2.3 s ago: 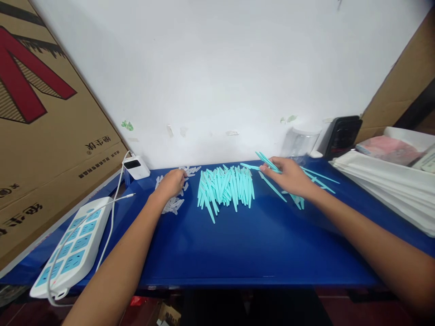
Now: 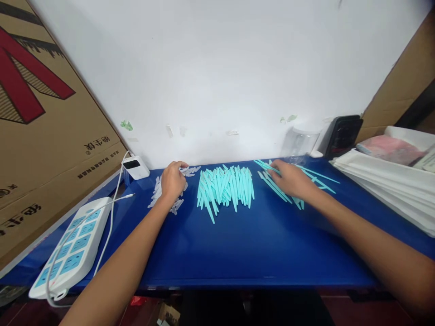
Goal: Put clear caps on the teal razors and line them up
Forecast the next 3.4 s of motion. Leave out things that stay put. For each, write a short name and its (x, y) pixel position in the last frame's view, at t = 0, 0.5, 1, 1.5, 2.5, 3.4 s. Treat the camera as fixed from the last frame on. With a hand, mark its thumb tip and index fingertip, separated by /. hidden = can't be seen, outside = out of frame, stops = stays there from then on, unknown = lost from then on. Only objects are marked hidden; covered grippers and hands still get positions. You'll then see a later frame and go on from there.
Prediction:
teal razor: (265, 167) (259, 168) (254, 168) (238, 178) (246, 193) hidden
teal razor: (270, 168) (264, 169) (263, 169) (258, 172) (267, 210) (265, 169)
clear razor cap: hidden hidden (198, 168) (215, 175) (230, 188) hidden
left hand: (179, 174)/(188, 167) (188, 177)/(191, 175) (197, 170)/(200, 171) (216, 176)/(213, 172) (230, 187)/(224, 179) (185, 174)/(188, 171)
right hand: (269, 171)/(269, 170) (262, 173)/(266, 176) (255, 172)/(263, 175) (250, 179)/(257, 187) (243, 197)/(258, 201) (264, 174)/(266, 176)

